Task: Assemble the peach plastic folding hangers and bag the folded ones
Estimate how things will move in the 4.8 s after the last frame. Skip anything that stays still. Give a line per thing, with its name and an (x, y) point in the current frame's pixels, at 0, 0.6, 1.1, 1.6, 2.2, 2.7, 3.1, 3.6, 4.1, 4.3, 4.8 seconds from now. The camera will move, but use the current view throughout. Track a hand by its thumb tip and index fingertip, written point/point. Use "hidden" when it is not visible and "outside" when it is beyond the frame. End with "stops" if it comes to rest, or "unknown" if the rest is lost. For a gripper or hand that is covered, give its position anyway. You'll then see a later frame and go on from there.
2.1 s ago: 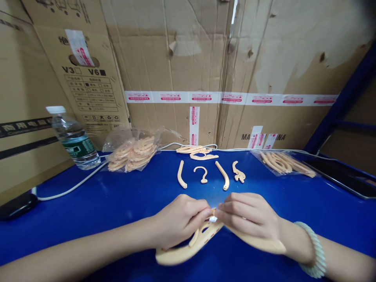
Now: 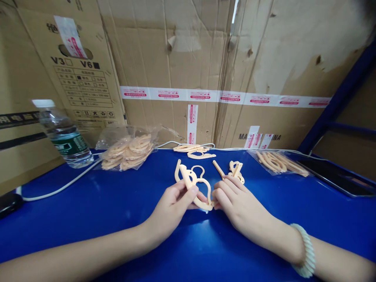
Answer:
peach folding hanger body: (192, 192) (190, 193) (182, 192) (182, 192) (188, 197) (192, 190) (193, 184) (194, 177) (205, 199) (206, 200) (202, 194)
curved peach hanger arm: (236, 174) (245, 180) (221, 163) (212, 172) (216, 171) (219, 174) stops
small peach hanger clip: hidden hidden hidden hidden hidden (199, 172) (202, 173) (223, 187) (228, 212) (227, 212) (221, 193)
peach hanger hook: (205, 184) (204, 184) (193, 180) (194, 180) (201, 188) (206, 190) (214, 207) (195, 212) (190, 223) (189, 227) (187, 237)
left hand: (205, 185)/(204, 196) (197, 178)/(195, 195) (186, 173)/(186, 187) (186, 174)/(188, 187) (196, 184)/(197, 188) (199, 188)/(203, 182) (198, 187)/(205, 179) (191, 181)/(201, 173) (200, 201)/(204, 197) (204, 203)/(198, 203) (202, 195)/(195, 207)
right hand: (216, 198)/(217, 207) (219, 207)/(219, 213) (221, 189)/(217, 192) (224, 185)/(218, 190) (221, 186)/(218, 188) (220, 206)/(201, 199) (221, 204)/(204, 195) (224, 184)/(220, 176) (215, 202)/(212, 216) (212, 203)/(214, 218) (221, 197)/(223, 210)

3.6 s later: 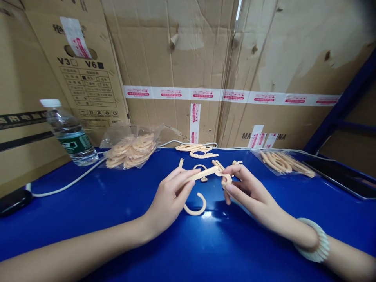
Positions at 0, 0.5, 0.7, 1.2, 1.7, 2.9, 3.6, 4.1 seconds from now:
peach folding hanger body: (197, 176) (208, 198) (209, 199) (205, 193) (178, 202) (195, 196) (174, 189) (169, 165)
small peach hanger clip: (227, 186) (231, 212) (231, 211) (225, 193) (241, 170) (251, 176) (251, 176) hidden
peach hanger hook: (198, 211) (193, 222) (192, 226) (189, 235) (197, 201) (221, 184) (221, 205) (230, 183)
left hand: (193, 180)/(203, 172) (203, 200)/(207, 197) (207, 202)/(201, 202) (205, 195)/(198, 206) (189, 176)/(192, 180) (191, 176)/(185, 158) (206, 213)/(203, 218) (192, 194)/(200, 202)
right hand: (227, 183)/(223, 175) (218, 201)/(215, 215) (215, 202)/(216, 217) (224, 197)/(226, 210) (244, 171)/(231, 175) (216, 217)/(211, 208) (215, 219)/(214, 215) (224, 189)/(223, 188)

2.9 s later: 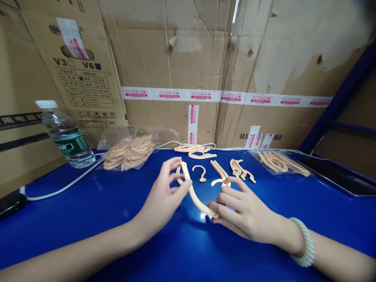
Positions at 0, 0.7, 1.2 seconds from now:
peach folding hanger body: (194, 196) (173, 190) (167, 166)
peach hanger hook: (219, 184) (219, 205) (228, 183)
left hand: (190, 177)/(183, 159) (204, 213)/(202, 219) (191, 194)/(199, 202)
right hand: (215, 216)/(210, 208) (213, 219)/(213, 215) (222, 189)/(221, 188)

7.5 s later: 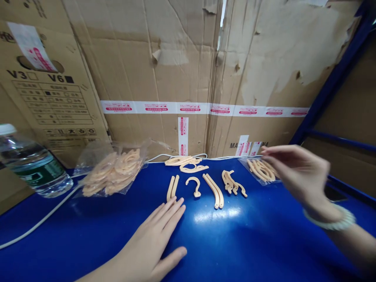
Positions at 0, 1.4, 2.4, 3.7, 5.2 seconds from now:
peach folding hanger body: (193, 168) (192, 168) (210, 154) (196, 217) (177, 268)
small peach hanger clip: hidden hidden hidden (220, 208) (226, 225)
left hand: (183, 246)/(188, 208) (170, 205)/(178, 203) (169, 207)/(180, 202) (194, 221)/(187, 235) (197, 230)/(195, 251)
right hand: (260, 160)/(259, 155) (197, 173)/(194, 161) (213, 157)/(212, 148) (209, 219)/(214, 218) (214, 229)/(202, 235)

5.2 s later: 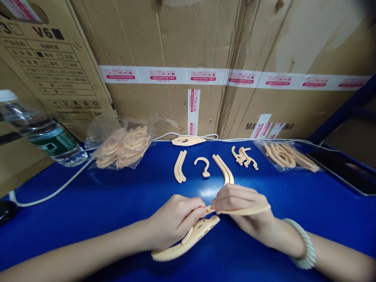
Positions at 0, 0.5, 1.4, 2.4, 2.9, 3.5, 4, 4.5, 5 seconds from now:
curved peach hanger arm: (222, 168) (222, 168) (222, 168) (222, 168) (222, 168) (222, 168) (222, 168) (219, 154) (219, 157)
peach folding hanger body: (185, 245) (184, 249) (184, 210) (189, 206) (188, 198) (184, 194) (184, 194) (186, 195) (188, 192)
small peach hanger clip: (244, 211) (262, 254) (246, 157) stops
curved peach hanger arm: hidden hidden (201, 213) (225, 183) (245, 180) (233, 166) (230, 167) (225, 155) (227, 159)
peach hanger hook: hidden hidden hidden (203, 201) (202, 191) (197, 188) (198, 189) (200, 190) (215, 205)
left hand: (205, 208)/(202, 226) (206, 211)/(201, 232) (196, 183)/(200, 182) (198, 194)/(195, 195) (192, 183)/(195, 190) (188, 177)/(192, 185) (189, 176)/(193, 184) (193, 178)/(194, 188) (198, 192)/(196, 177)
right hand: (226, 211)/(212, 215) (228, 228)/(213, 232) (240, 166)/(232, 156) (213, 219)/(211, 219) (220, 206)/(219, 210) (243, 177)/(233, 181) (233, 189)/(219, 179) (226, 174)/(214, 166) (224, 208)/(208, 202)

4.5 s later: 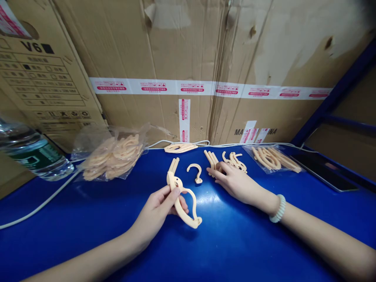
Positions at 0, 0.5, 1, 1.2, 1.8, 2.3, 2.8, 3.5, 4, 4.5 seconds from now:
peach folding hanger body: (178, 204) (181, 201) (186, 194) (185, 188) (196, 210) (188, 199) (174, 210) (182, 213) (174, 203) (161, 200)
small peach hanger clip: (178, 184) (182, 184) (199, 202) (219, 196) (219, 222) (218, 189) (235, 161) stops
peach hanger hook: (192, 197) (207, 212) (201, 230) (185, 233) (181, 241) (176, 240) (192, 206) (204, 195) (214, 203) (212, 227)
left hand: (184, 186)/(187, 196) (190, 200)/(189, 184) (186, 198)/(194, 189) (181, 194)/(189, 183) (194, 215)/(186, 219) (187, 199)/(186, 214) (180, 187)/(180, 190) (178, 189)/(174, 177) (194, 229)/(196, 233) (186, 231)/(188, 246)
right hand: (217, 180)/(207, 172) (216, 214)/(200, 209) (218, 208)/(205, 193) (217, 189)/(211, 182) (204, 210)/(206, 226) (220, 191)/(222, 203) (244, 165)/(229, 164) (207, 232)/(200, 223) (205, 236)/(206, 233) (207, 234)/(207, 231)

